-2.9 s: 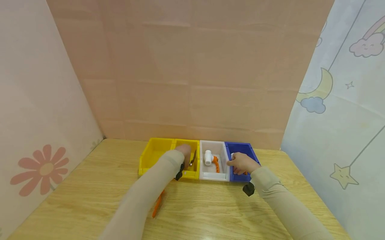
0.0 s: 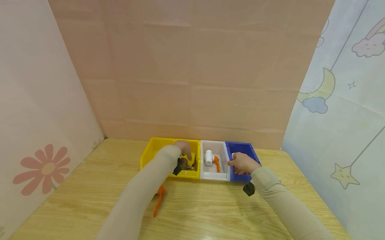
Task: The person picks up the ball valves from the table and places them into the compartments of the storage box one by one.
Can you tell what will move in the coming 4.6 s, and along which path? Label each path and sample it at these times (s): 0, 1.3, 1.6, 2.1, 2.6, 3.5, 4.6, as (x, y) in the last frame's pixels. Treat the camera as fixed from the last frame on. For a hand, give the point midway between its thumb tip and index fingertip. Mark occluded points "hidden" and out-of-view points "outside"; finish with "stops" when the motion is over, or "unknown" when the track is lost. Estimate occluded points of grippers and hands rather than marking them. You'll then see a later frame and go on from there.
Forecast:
white plastic ball valve with orange handle: (159, 192) (159, 192) (159, 192) (159, 192) (159, 192) (163, 192) (164, 161)
left hand: (193, 160) (180, 153) (172, 167) (164, 184) (161, 191) (161, 195) (162, 164)

